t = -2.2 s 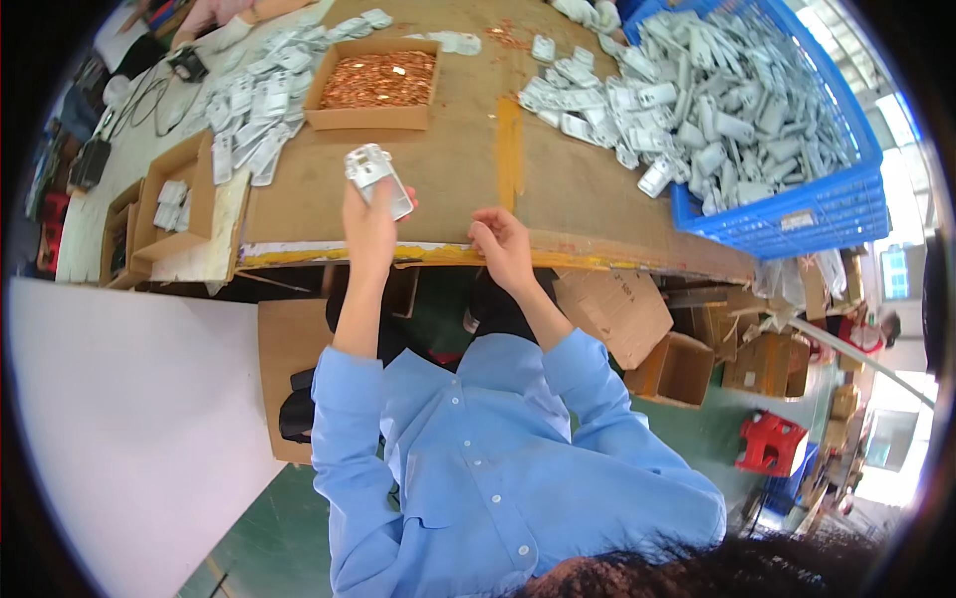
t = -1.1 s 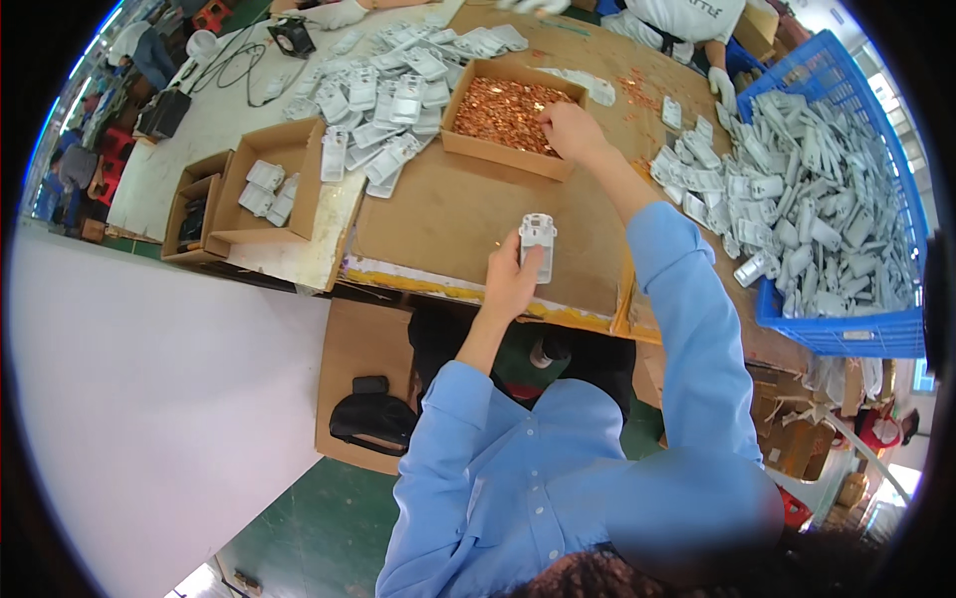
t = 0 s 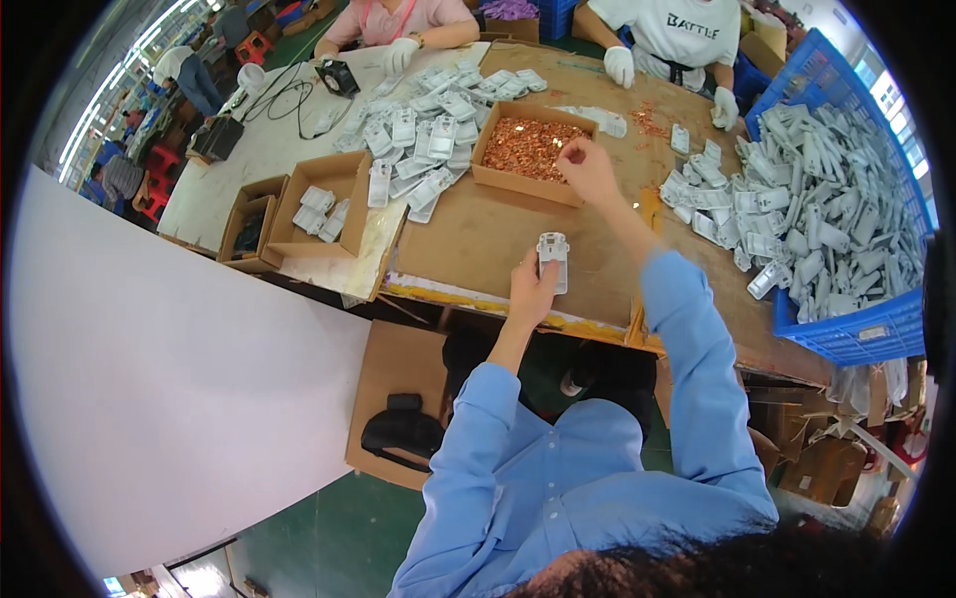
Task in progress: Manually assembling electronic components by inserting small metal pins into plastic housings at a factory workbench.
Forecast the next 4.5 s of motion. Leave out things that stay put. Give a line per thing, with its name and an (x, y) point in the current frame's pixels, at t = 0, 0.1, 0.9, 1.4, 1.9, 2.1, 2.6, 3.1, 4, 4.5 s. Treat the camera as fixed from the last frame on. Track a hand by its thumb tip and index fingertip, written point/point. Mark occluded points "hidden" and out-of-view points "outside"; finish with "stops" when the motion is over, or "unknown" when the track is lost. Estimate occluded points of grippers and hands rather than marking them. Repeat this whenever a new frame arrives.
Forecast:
white plastic housing: (553, 262) (556, 263) (625, 347) (617, 359) (614, 360) (613, 359) (612, 363) (611, 363) (614, 372) (612, 373)
left hand: (555, 264)/(554, 251) (556, 264)/(556, 252) (626, 350)/(630, 334) (615, 361)/(616, 343) (615, 369)/(615, 348) (615, 369)/(615, 347) (613, 367)/(612, 347) (611, 370)/(609, 350) (609, 378)/(618, 363) (608, 366)/(615, 362)
right hand: (560, 162)/(565, 160) (565, 179)/(566, 176) (664, 344)/(669, 336) (634, 361)/(642, 357) (621, 363)/(627, 361) (618, 363)/(623, 359) (620, 364)/(623, 359) (620, 364)/(622, 359) (619, 372)/(632, 359) (622, 371)/(633, 360)

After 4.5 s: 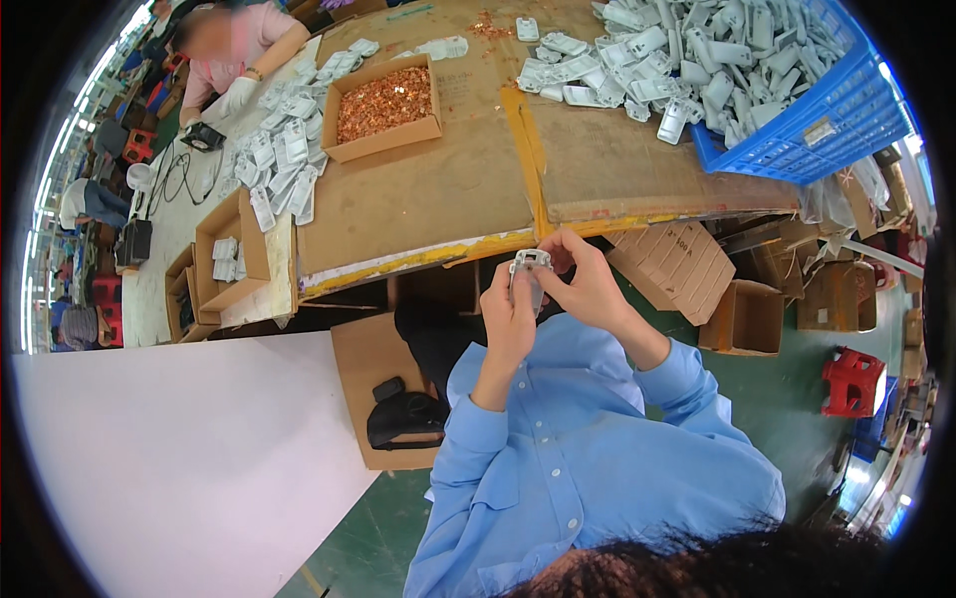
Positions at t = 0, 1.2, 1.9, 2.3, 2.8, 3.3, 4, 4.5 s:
white plastic housing: (530, 277) (536, 277) (533, 273) (531, 276) (531, 279) (464, 253) hidden hidden
left hand: (522, 271)/(532, 265) (531, 271)/(538, 268) (531, 270)/(537, 267) (531, 275)/(535, 269) (531, 278)/(534, 273) (469, 264)/(475, 267) (277, 179)/(260, 182) (397, 196)/(403, 193)
right hand: (537, 270)/(544, 254) (542, 269)/(553, 263) (541, 270)/(549, 259) (537, 271)/(546, 264) (539, 274)/(548, 265) (518, 225)/(518, 215) (535, 181)/(536, 178) (574, 166)/(575, 160)

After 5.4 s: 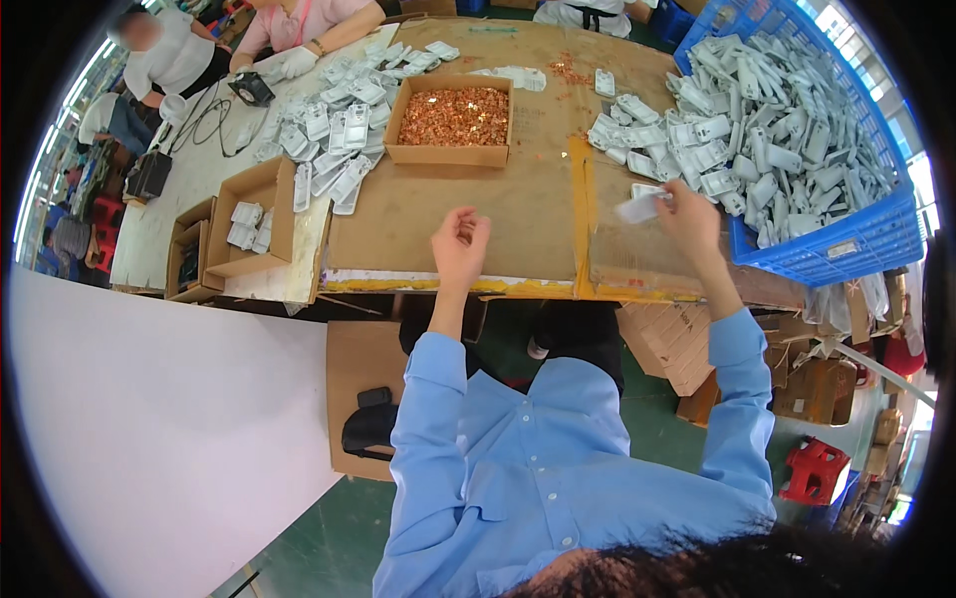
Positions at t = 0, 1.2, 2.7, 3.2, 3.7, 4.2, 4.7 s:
white plastic housing: (641, 208) (474, 203) (525, 263) (573, 326) (581, 337) stops
left hand: (486, 220)/(476, 211) (485, 215)/(479, 210) (520, 270)/(511, 246) (568, 346)/(552, 291) (574, 357)/(568, 302) (574, 357)/(571, 303) (563, 335)/(565, 310)
right hand: (657, 201)/(668, 193) (502, 106)/(500, 104) (604, 283)/(603, 279) (587, 321)/(586, 313) (584, 328)/(582, 323) (583, 329)/(592, 320) (578, 330)/(594, 317)

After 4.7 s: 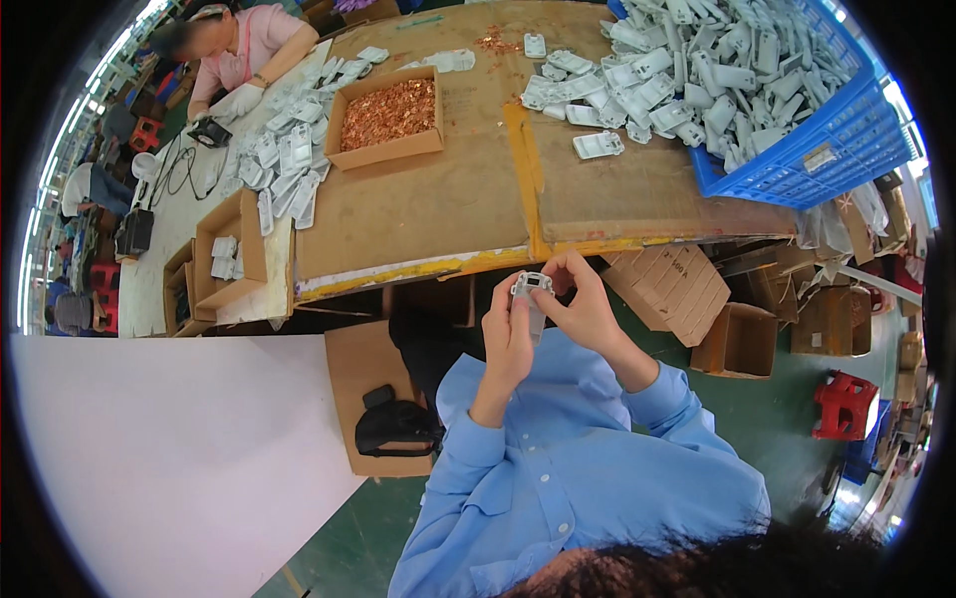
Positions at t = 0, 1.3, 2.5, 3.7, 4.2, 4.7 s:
white plastic housing: (597, 145) (597, 145) (597, 145) (581, 146) (507, 179) (441, 209)
left hand: (522, 300)/(522, 275) (534, 302)/(533, 287) (513, 309)/(510, 295) (395, 193)/(391, 184) (430, 207)/(428, 196) (446, 209)/(428, 191)
right hand: (536, 292)/(549, 276) (543, 299)/(553, 288) (526, 278)/(530, 261) (560, 181)/(565, 166) (523, 204)/(523, 191) (467, 216)/(463, 205)

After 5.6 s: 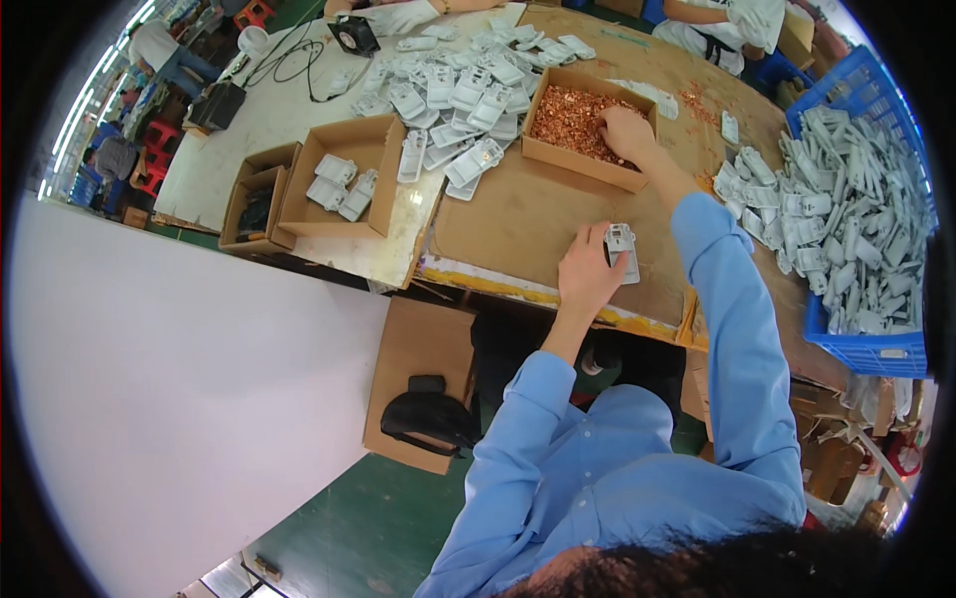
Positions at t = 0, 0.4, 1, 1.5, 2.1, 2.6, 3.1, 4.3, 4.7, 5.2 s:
white plastic housing: (621, 253) (631, 253) (633, 258) (636, 259) (665, 309) (697, 357) (702, 373) (702, 379) (698, 376) (696, 372)
left hand: (624, 253)/(608, 226) (623, 253)/(608, 225) (615, 250)/(596, 223) (617, 250)/(596, 215) (638, 295)/(638, 280) (660, 339)/(660, 321) (661, 356)/(664, 333) (662, 354)/(663, 347) stops
right hand: (611, 128)/(607, 124) (609, 125)/(607, 121) (653, 185)/(652, 183) (671, 249)/(670, 246) (672, 286)/(671, 281) (674, 334)/(676, 330) (677, 345)/(691, 330) (672, 356)/(683, 351) stops

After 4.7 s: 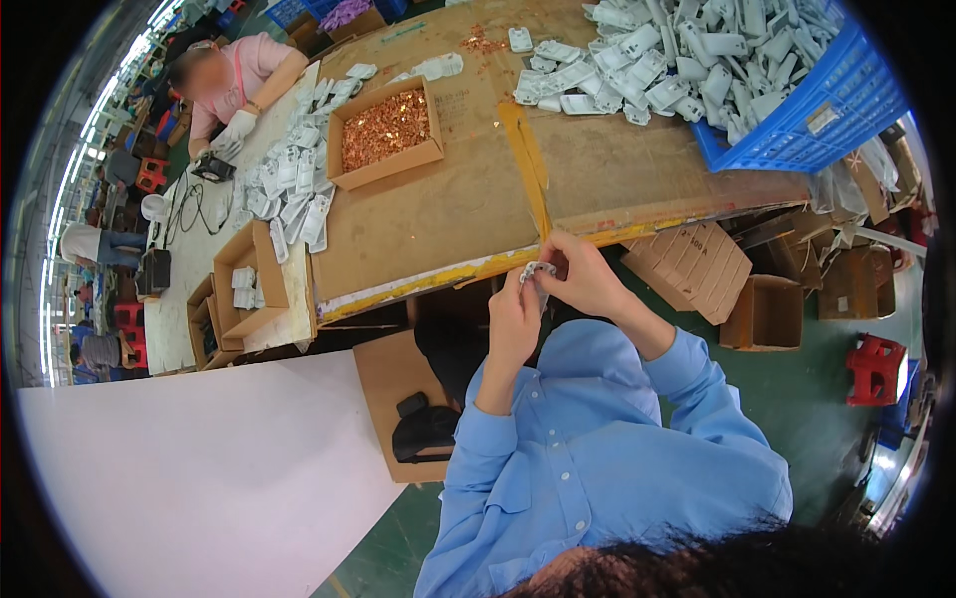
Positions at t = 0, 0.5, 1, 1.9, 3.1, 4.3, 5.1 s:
white plastic housing: (536, 281) (533, 279) (536, 280) (340, 229) hidden hidden hidden
white plastic housing: hidden hidden hidden hidden hidden (458, 162) (437, 222)
left hand: (529, 278)/(534, 270) (532, 277)/(535, 267) (534, 277)/(539, 269) (337, 232)/(336, 233) (431, 214)/(427, 209) (440, 214)/(438, 209) (418, 214)/(431, 214)
right hand: (540, 276)/(550, 264) (542, 274)/(546, 260) (544, 274)/(547, 262) (525, 203)/(530, 201) (589, 154)/(589, 157) (482, 177)/(486, 172) (407, 107)/(415, 102)

